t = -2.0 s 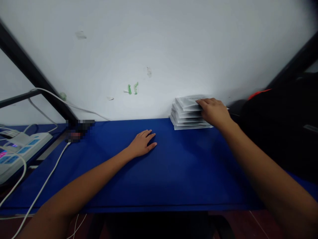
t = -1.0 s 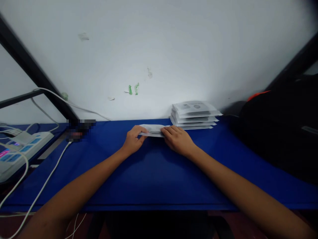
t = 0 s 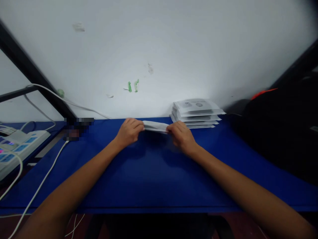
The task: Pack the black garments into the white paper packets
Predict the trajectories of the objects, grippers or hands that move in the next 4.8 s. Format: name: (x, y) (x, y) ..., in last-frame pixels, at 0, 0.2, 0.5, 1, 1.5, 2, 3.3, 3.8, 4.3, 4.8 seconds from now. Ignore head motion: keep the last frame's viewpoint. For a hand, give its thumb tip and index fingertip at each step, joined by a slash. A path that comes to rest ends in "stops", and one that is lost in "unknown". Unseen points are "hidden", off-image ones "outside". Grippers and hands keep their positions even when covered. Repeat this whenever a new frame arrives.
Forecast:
black garment: hidden hidden (152, 134) (154, 141) (153, 161) (155, 153) (149, 148) (153, 143) (157, 156) (156, 154)
left hand: (141, 128)/(143, 130) (131, 122)/(133, 123) (142, 132)/(141, 129) (151, 136)/(147, 140) (142, 137)/(149, 136) (153, 127)/(151, 125) (126, 145)/(126, 141) (133, 149)/(138, 137) (141, 164)/(145, 154) (134, 153)/(135, 143)
right hand: (171, 130)/(166, 133) (176, 126)/(173, 127) (170, 133)/(168, 133) (161, 144)/(151, 137) (163, 162)/(155, 161) (168, 144)/(154, 140) (175, 155)/(172, 150) (182, 147)/(173, 145) (179, 136)/(178, 136) (176, 131)/(177, 128)

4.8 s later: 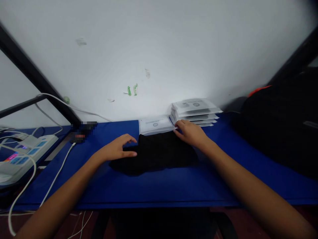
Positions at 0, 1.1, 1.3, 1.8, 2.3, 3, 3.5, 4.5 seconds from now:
white packet: (195, 106) (195, 106) (195, 106) (192, 106) (159, 126) (155, 130) (151, 139) (154, 135)
black garment: (156, 153) (155, 153) (157, 163) (155, 169) stops
left hand: (136, 152)/(137, 143) (132, 157)/(131, 155) (130, 183)/(134, 177) (153, 180)/(156, 147) (152, 147)/(144, 119) (141, 139)/(144, 137) (149, 147)/(148, 151) (144, 145)/(143, 143)
right hand: (175, 131)/(176, 128) (186, 151)/(183, 150) (193, 170)/(191, 165) (200, 113)/(193, 106) (168, 131)/(161, 126) (171, 137)/(169, 137) (167, 149)/(157, 149) (179, 138)/(168, 136)

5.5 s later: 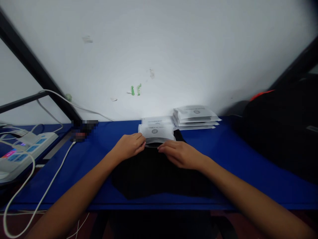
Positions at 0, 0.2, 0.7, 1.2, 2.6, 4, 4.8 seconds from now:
white packet: (156, 133) (156, 134) (158, 136) (157, 134) (157, 123) stops
black garment: (155, 145) (154, 145) (155, 148) (155, 152) (156, 150) (153, 151) (153, 146)
left hand: (144, 142)/(143, 143) (144, 144)/(147, 139) (150, 143)/(152, 142) (139, 147)/(157, 136) (146, 156)/(160, 139) (119, 147)/(120, 133) (126, 138)/(127, 135)
right hand: (167, 154)/(158, 153) (164, 157)/(156, 156) (161, 152)/(151, 142) (166, 158)/(158, 155) (166, 175)/(158, 151) (193, 151)/(181, 152) (181, 134)/(183, 139)

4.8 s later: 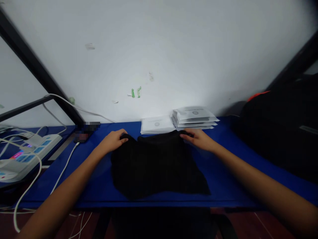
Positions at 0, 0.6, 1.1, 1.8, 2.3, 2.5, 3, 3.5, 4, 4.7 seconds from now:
white packet: (195, 113) (195, 113) (195, 113) (192, 114) (164, 127) (160, 139) (159, 137) (150, 142) (159, 139) (162, 132)
black garment: (153, 146) (156, 148) (158, 163) (164, 165) stops
left hand: (127, 139)/(128, 136) (136, 155)/(133, 151) (130, 204)/(135, 193) (163, 176)/(164, 150) (158, 152)/(153, 138) (154, 149)/(154, 144) (143, 138)/(145, 137) (160, 157)/(162, 157) (144, 139)/(146, 141) (135, 132)/(137, 130)
right hand: (180, 135)/(183, 139) (175, 150)/(176, 145) (204, 182)/(198, 180) (201, 120)/(195, 114) (176, 133)/(171, 128) (170, 144)/(163, 141) (178, 141)/(173, 142) (167, 154)/(163, 154) (179, 144)/(173, 147) (188, 134)/(183, 136)

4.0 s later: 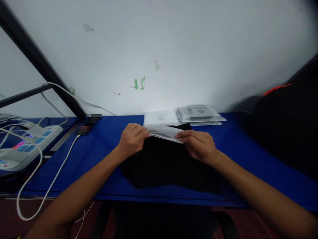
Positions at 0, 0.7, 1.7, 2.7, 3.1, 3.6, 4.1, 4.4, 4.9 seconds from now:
white packet: (164, 133) (167, 126) (160, 130) (162, 127) (161, 118) stops
left hand: (147, 132)/(149, 135) (137, 125)/(140, 123) (150, 136)/(147, 138) (144, 132)/(152, 124) (158, 123)/(152, 124) (173, 151)/(171, 126) (153, 151)/(149, 137) (134, 134)/(131, 134) (133, 132)/(130, 132)
right hand: (185, 140)/(178, 143) (196, 129)/(190, 131) (180, 144)/(173, 145) (176, 157)/(166, 152) (177, 150)/(165, 146) (183, 140)/(170, 133) (192, 137)/(183, 138) (205, 140)/(198, 140) (199, 157)/(190, 143)

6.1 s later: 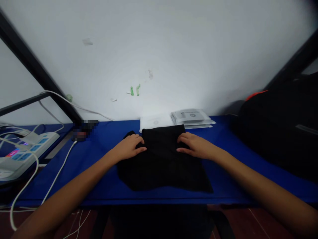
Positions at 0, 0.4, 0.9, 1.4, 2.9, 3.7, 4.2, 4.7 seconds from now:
white packet: (192, 116) (192, 116) (188, 116) (187, 116) (158, 146) (166, 138) (159, 136) (160, 138)
black garment: (162, 146) (164, 157) (164, 166) stops
left hand: (146, 148)/(144, 146) (139, 190)/(141, 183) (154, 167)/(152, 144) (150, 172)/(151, 148) (177, 167)/(177, 164) (144, 133)/(145, 135) (144, 147)/(145, 147) (156, 148)/(152, 149)
right hand: (178, 149)/(177, 145) (197, 183)/(198, 178) (196, 125)/(189, 117) (192, 119)/(189, 114) (184, 162)/(179, 163) (191, 137)/(187, 138) (184, 145)/(180, 147) (183, 150)/(180, 148)

